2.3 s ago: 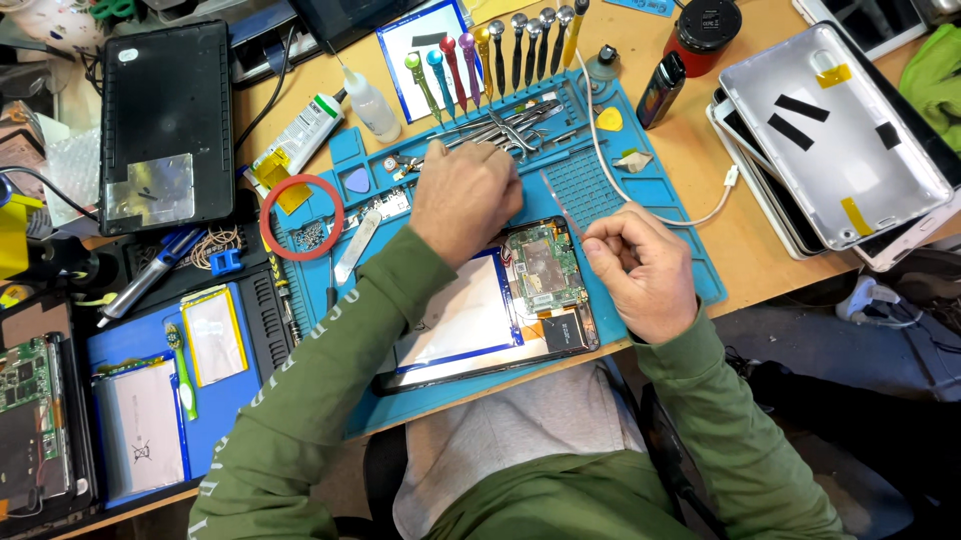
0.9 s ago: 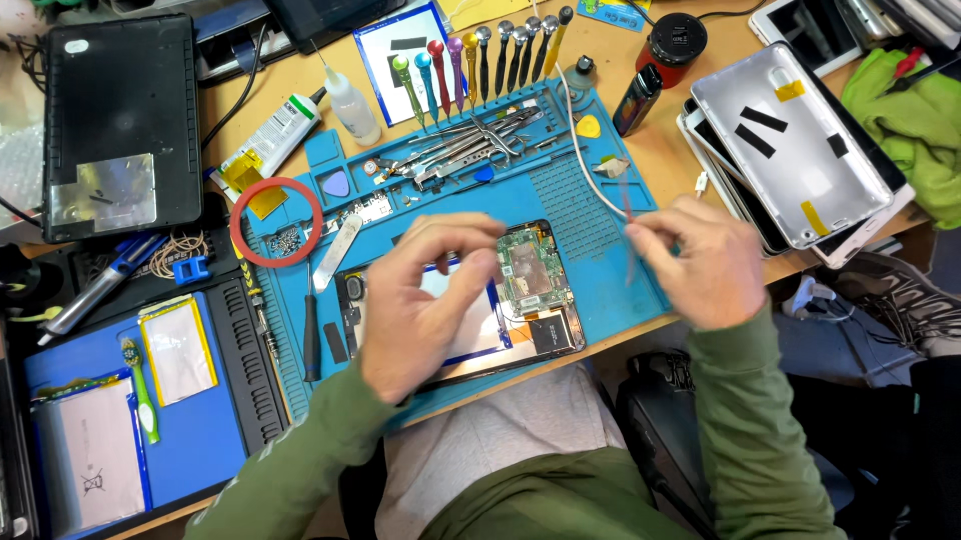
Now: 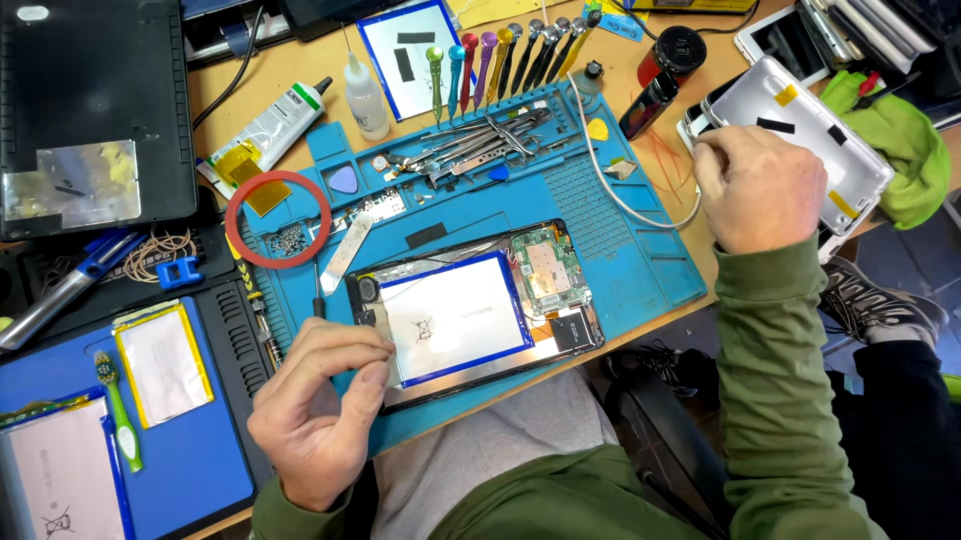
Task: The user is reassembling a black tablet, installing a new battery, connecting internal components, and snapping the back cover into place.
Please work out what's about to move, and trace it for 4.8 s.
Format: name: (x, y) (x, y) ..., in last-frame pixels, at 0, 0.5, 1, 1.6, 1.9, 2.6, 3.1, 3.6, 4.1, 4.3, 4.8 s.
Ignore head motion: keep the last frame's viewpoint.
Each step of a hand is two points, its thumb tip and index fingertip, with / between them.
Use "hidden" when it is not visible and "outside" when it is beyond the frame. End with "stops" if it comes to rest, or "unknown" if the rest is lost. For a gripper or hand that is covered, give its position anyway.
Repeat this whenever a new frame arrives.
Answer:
red tape roll: (278, 219) (278, 219) (278, 219) (278, 219) (278, 219) (278, 219) (278, 219) (278, 219) (278, 219) (278, 219) (272, 198)
left hand: (380, 363)/(381, 365) (370, 361)/(371, 361) (367, 360)/(368, 362) (362, 360)/(358, 366) (378, 369)/(372, 377) (383, 366)/(371, 359) (384, 353)/(376, 374) (395, 359)/(380, 373) (384, 361)/(370, 373) (266, 305)/(285, 317) (287, 252)/(286, 246)
right hand: (710, 142)/(705, 152) (757, 130)/(718, 88) (784, 132)/(780, 98) (538, 291)/(535, 255) (464, 355)/(450, 324) (418, 342)/(389, 315) (401, 330)/(370, 309) (467, 307)/(429, 287) (497, 394)/(460, 377) (516, 364)/(476, 344) (537, 294)/(518, 267)

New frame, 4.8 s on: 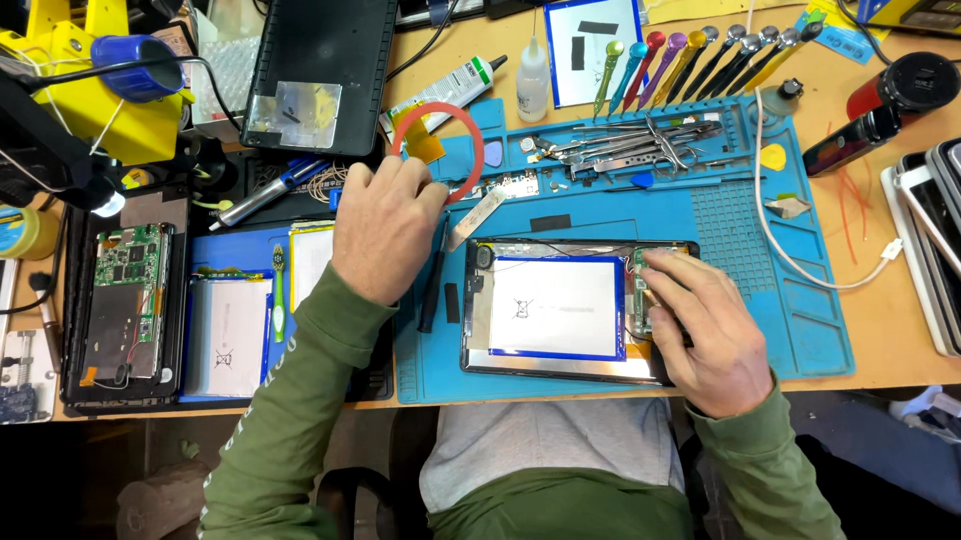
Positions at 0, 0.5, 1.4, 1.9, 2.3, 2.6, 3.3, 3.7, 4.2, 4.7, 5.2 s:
black tablet back cover: (320, 63) (320, 63) (395, 163) (566, 269) (564, 284) (573, 286) (594, 314) (590, 288) (574, 283) stops
black tablet body with screen and battery: (580, 312) (579, 313) (667, 260) stops
red tape roll: (437, 152) (479, 147) stops
left hand: (435, 200)/(436, 195) (442, 174)/(444, 170) (429, 284)/(426, 300) (598, 444)/(577, 431) (538, 341)/(554, 365) (586, 343)/(581, 356) (476, 293)/(478, 291) (453, 272)/(462, 278) (535, 327)/(536, 336) (584, 350)/(613, 356) (594, 368)/(599, 383)
right hand: (654, 304)/(643, 272) (659, 301)/(643, 279) (672, 334)/(655, 288) (645, 367)/(631, 291) (675, 334)/(661, 275) (681, 325)/(667, 271) (715, 305)/(700, 273) (738, 314)/(695, 253) (667, 325)/(654, 270) (670, 333)/(654, 274) (669, 341)/(657, 280)

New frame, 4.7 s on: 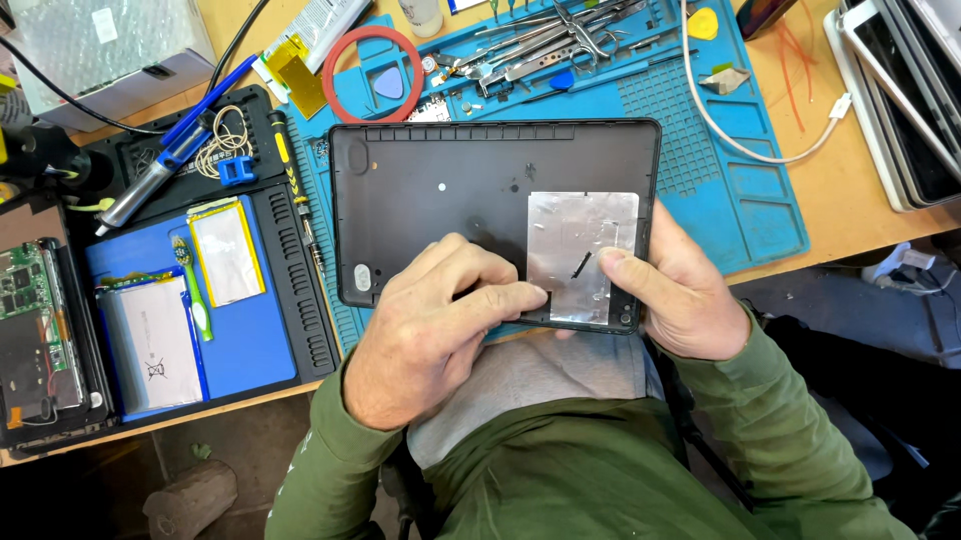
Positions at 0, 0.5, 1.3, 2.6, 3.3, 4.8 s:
left hand: (503, 293)/(537, 293) (520, 311)/(527, 325) (537, 296)/(544, 314) (543, 313)/(566, 314) (565, 299)/(576, 310) (587, 272)/(574, 304)
right hand: (606, 253)/(585, 191) (606, 262)/(589, 197) (610, 263)/(596, 202) (616, 252)/(610, 183) (615, 249)/(608, 182) (623, 249)/(610, 175)

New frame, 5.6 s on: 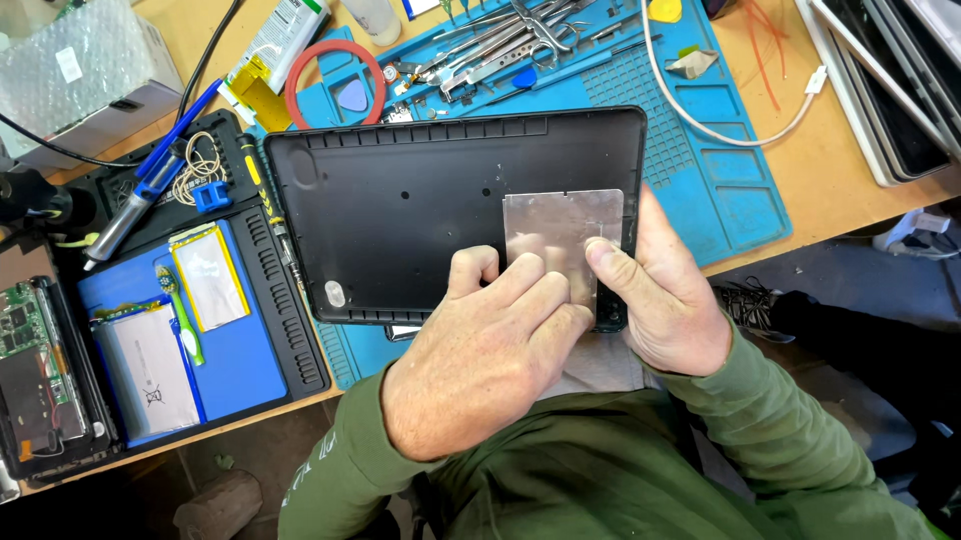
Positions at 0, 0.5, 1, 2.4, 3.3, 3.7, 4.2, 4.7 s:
black tablet back cover: (453, 219) (459, 215) (573, 158) (769, 68) (592, 120) (476, 179) (486, 178) (479, 182)
black tablet body with screen and battery: (402, 332) (402, 332) (402, 332) (487, 221) (413, 418) (475, 219) (488, 210) (479, 211)
left hand: (558, 309)/(565, 324) (541, 297)/(546, 322) (428, 336)/(427, 339) (457, 290)/(427, 236) (197, 453)/(253, 406) (363, 205)/(352, 154) (406, 190)/(401, 144) (403, 189)/(405, 145)
right hand: (594, 240)/(585, 164) (595, 232)/(582, 155) (697, 180)/(697, 95) outside/(934, 185) (789, 133)/(754, 57) (609, 179)/(555, 139) (619, 172)/(537, 166) (623, 166)/(543, 151)

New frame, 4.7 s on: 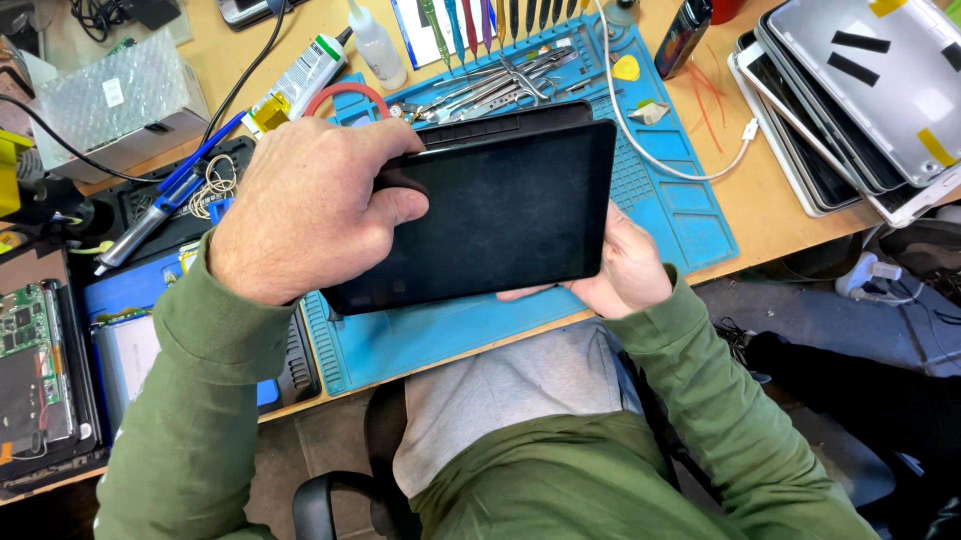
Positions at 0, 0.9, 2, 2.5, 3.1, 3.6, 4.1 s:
black tablet back cover: (471, 201) (455, 198) (463, 202) (483, 190) (495, 200) (493, 217) (526, 221)
black tablet body with screen and battery: (471, 219) (454, 209) (465, 211) (494, 201) (505, 210) (499, 230) (530, 233)
left hand: (406, 199)/(411, 163) (423, 197)/(418, 126) (360, 289)/(365, 273) (456, 327)/(445, 343) (442, 327)/(439, 341) (404, 314)/(403, 316) (402, 310)/(403, 316)
right hand: (595, 190)/(528, 178) (550, 252)/(544, 177) (575, 250)/(588, 170) (549, 254)/(545, 215) (598, 217)/(604, 166) (613, 214)/(609, 208) (612, 217)/(622, 208)

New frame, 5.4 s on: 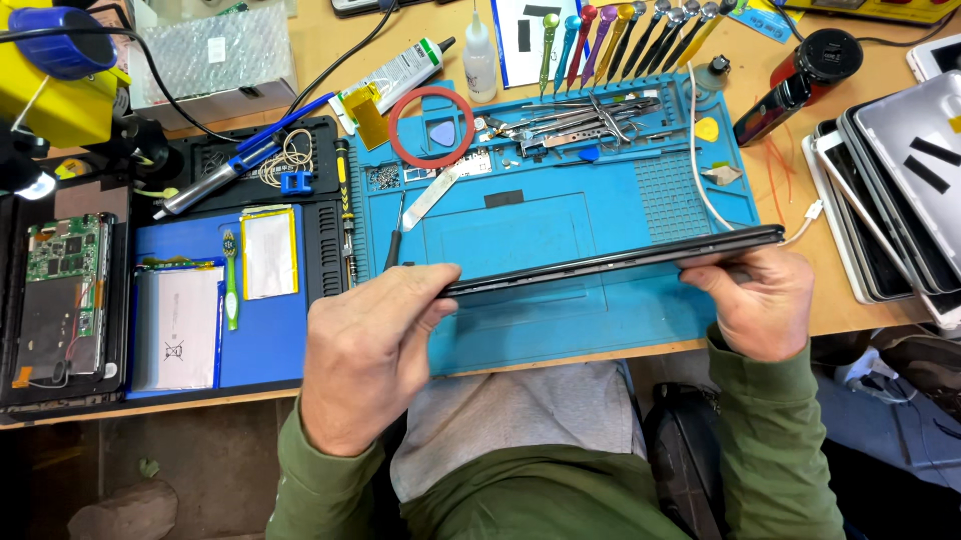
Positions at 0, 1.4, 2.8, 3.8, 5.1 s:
black tablet back cover: (589, 261) (625, 322) (535, 350) (559, 364) (586, 311)
black tablet body with screen and battery: (589, 268) (624, 340) (535, 370) (557, 383) (586, 318)
left hand: (443, 291)/(454, 271) (659, 336)/(676, 329) (429, 387)/(452, 353) (533, 395)/(535, 362) (499, 332)/(484, 312)
right hand: (686, 265)/(693, 262) (744, 322)/(763, 298) (617, 342)/(609, 323) (597, 370)/(569, 341) (553, 312)/(553, 295)

